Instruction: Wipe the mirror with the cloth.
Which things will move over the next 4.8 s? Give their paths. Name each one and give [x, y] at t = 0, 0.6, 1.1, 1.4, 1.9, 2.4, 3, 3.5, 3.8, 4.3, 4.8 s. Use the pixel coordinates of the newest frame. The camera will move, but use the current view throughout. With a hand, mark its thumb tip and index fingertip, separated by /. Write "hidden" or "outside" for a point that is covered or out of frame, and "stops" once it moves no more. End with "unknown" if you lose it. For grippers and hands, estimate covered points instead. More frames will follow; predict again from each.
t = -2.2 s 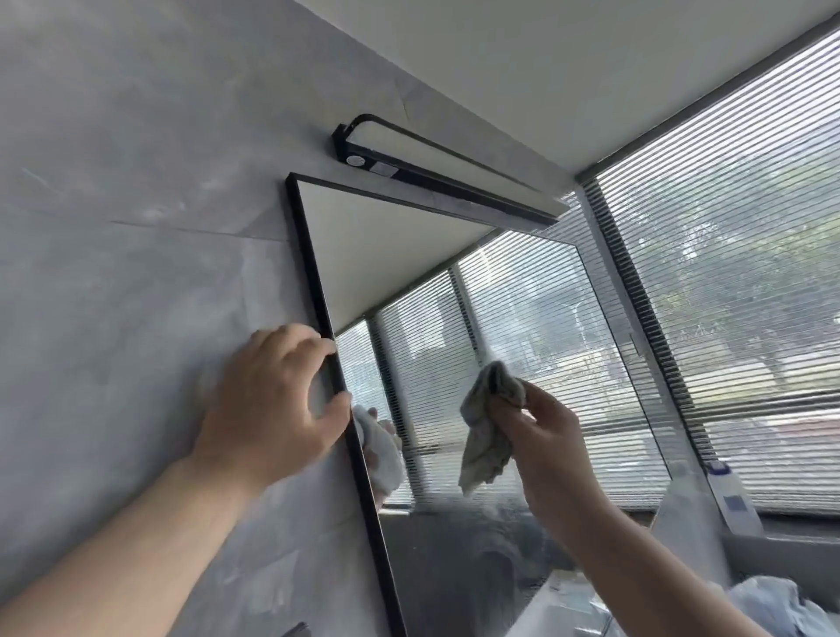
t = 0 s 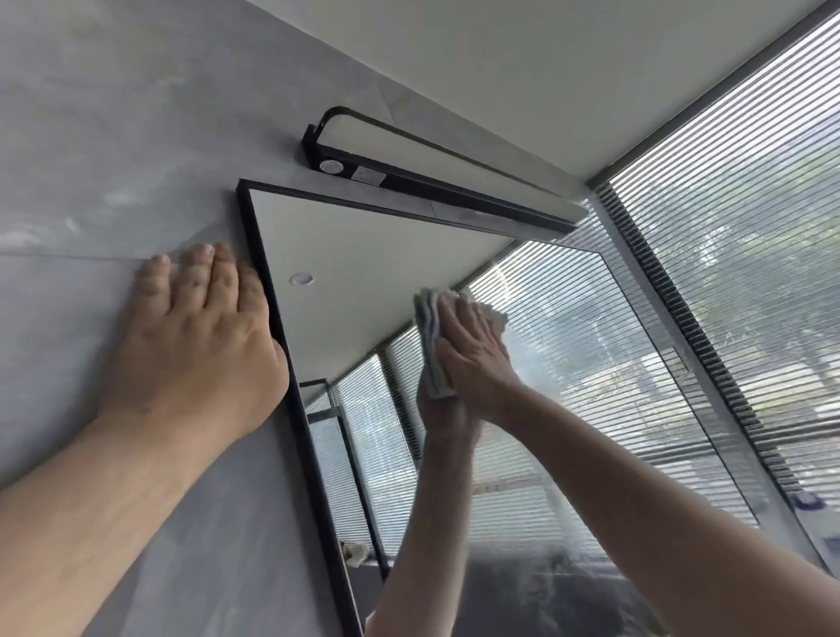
small grey speckled cleaning cloth: [446, 335] [510, 302] [536, 318] [497, 267] [497, 262] [417, 298] [320, 282] [345, 418] [378, 554] [367, 461] outside
left hand: [248, 330]/[220, 271] [253, 328]/[224, 271] [296, 347]/[247, 228] [297, 353]/[254, 228] [297, 354]/[252, 230] [297, 359]/[255, 227] [297, 361]/[252, 230] [294, 360]/[246, 233] [294, 366]/[238, 260] [295, 453]/[221, 331] [356, 589]/[291, 428]
right hand: [434, 333]/[436, 294] [494, 294]/[505, 288] [528, 316]/[529, 301] [484, 256]/[488, 251] [488, 261]/[490, 248] [397, 293]/[395, 249] [297, 277]/[292, 226] [315, 428]/[311, 356] [357, 588]/[347, 488] [333, 478]/[341, 393] outside

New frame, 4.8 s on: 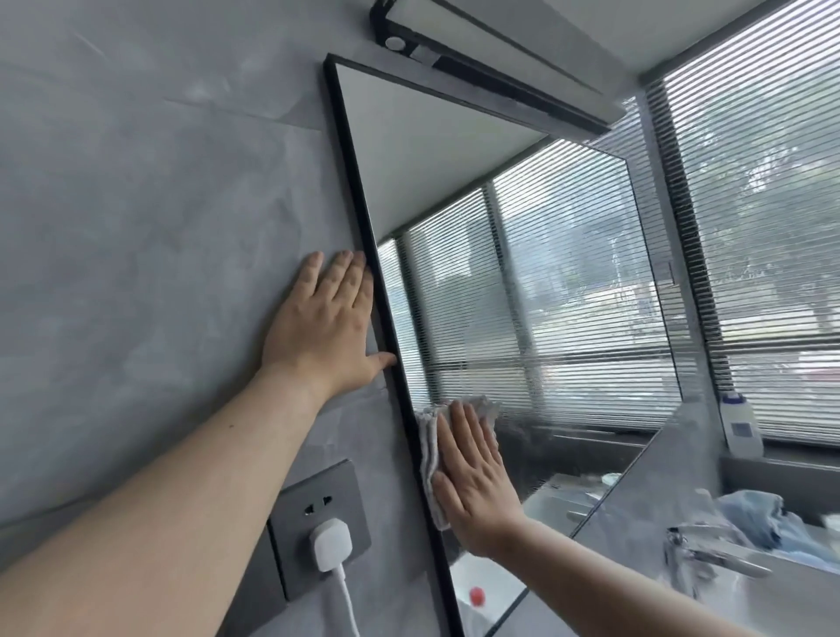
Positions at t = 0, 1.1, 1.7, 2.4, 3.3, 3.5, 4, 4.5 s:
small grey speckled cleaning cloth: [454, 450] [442, 419] [474, 557] [471, 559] [477, 397] [515, 494] [488, 371] [546, 423]
right hand: [438, 462]/[443, 409] [411, 435]/[441, 374] [440, 583]/[477, 521] [443, 583]/[482, 528] [467, 398]/[487, 362] [507, 495]/[531, 465] [473, 362]/[500, 341] [538, 409]/[557, 401]

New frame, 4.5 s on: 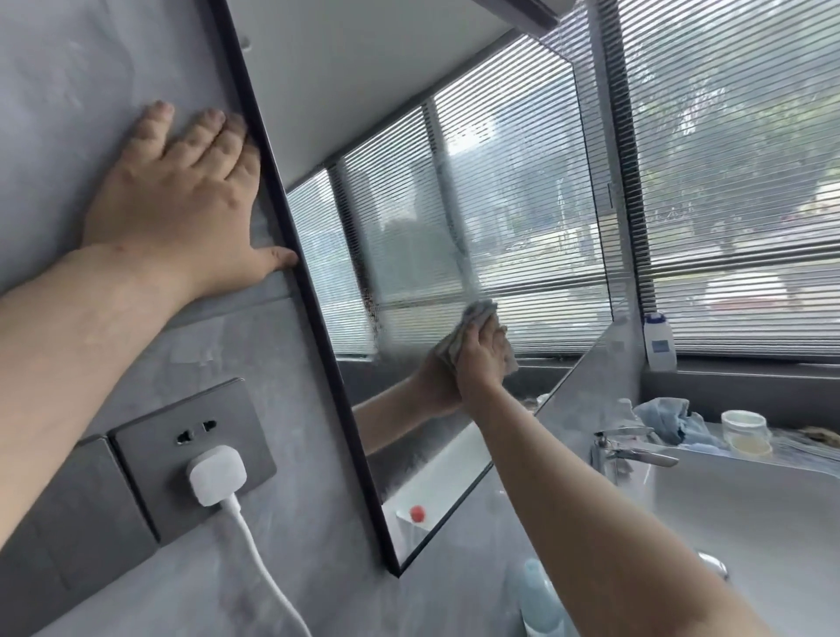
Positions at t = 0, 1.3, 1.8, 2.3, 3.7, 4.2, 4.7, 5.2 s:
small grey speckled cleaning cloth: [482, 339] [429, 400] [343, 211] [410, 460] [434, 405] [447, 402] [448, 364] [487, 398]
left hand: [309, 245]/[241, 125] [293, 243]/[247, 133] [289, 242]/[246, 134] [286, 243]/[245, 136] [305, 271]/[247, 153] stops
right hand: [474, 324]/[494, 317] [408, 406]/[433, 359] [323, 218]/[334, 162] [392, 498]/[396, 439] [415, 418]/[439, 369] [441, 409]/[456, 370] [436, 365]/[450, 336] [479, 404]/[494, 390]

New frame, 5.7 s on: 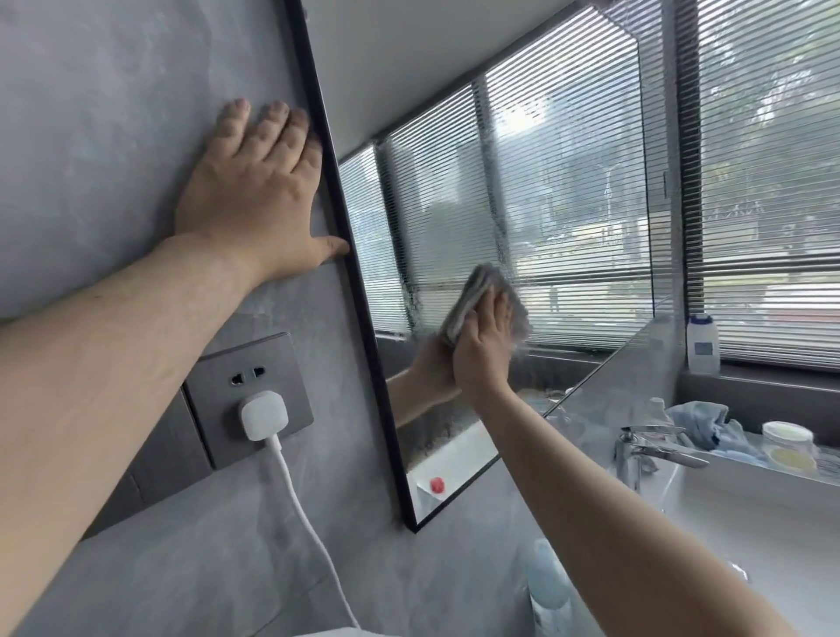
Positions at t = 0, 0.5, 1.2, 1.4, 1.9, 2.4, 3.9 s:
small grey speckled cleaning cloth: [487, 307] [478, 329] [398, 234] [402, 289] [447, 453] [413, 212] [528, 362]
left hand: [352, 238]/[308, 120] [354, 239]/[305, 122] [348, 240]/[305, 125] [348, 239]/[305, 129] [350, 250]/[309, 148] [347, 252]/[308, 150] [343, 256]/[306, 160]
right hand: [479, 308]/[496, 288] [467, 339]/[483, 307] [380, 254]/[372, 200] [383, 316]/[381, 262] [426, 474]/[434, 421] [390, 230]/[398, 176] [514, 349]/[538, 336]

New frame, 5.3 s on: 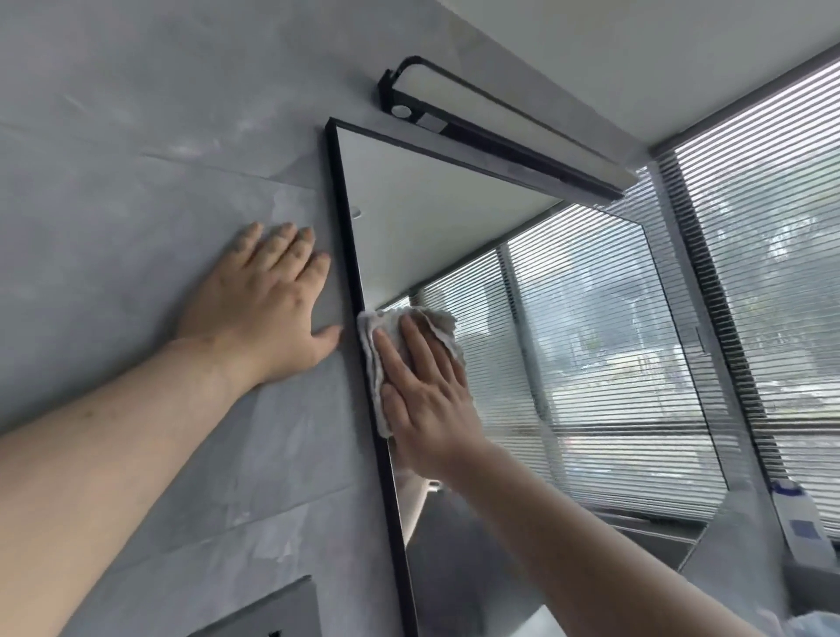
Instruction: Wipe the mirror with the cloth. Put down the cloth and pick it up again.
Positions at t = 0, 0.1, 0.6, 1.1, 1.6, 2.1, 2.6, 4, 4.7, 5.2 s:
small grey speckled cleaning cloth: [407, 359] [402, 315] [409, 372] [396, 185] [498, 191] [483, 388] [389, 244] hidden hidden hidden
left hand: [345, 319]/[323, 237] [343, 323]/[316, 250] [358, 334]/[328, 263] [370, 321]/[340, 215] [367, 321]/[323, 235] [370, 321]/[335, 221] [373, 320]/[344, 213] unknown
right hand: [386, 381]/[378, 325] [380, 332]/[376, 282] [388, 404]/[376, 344] [382, 191]/[378, 151] [480, 191]/[483, 170] [475, 411]/[466, 364] [372, 252]/[366, 206] unknown

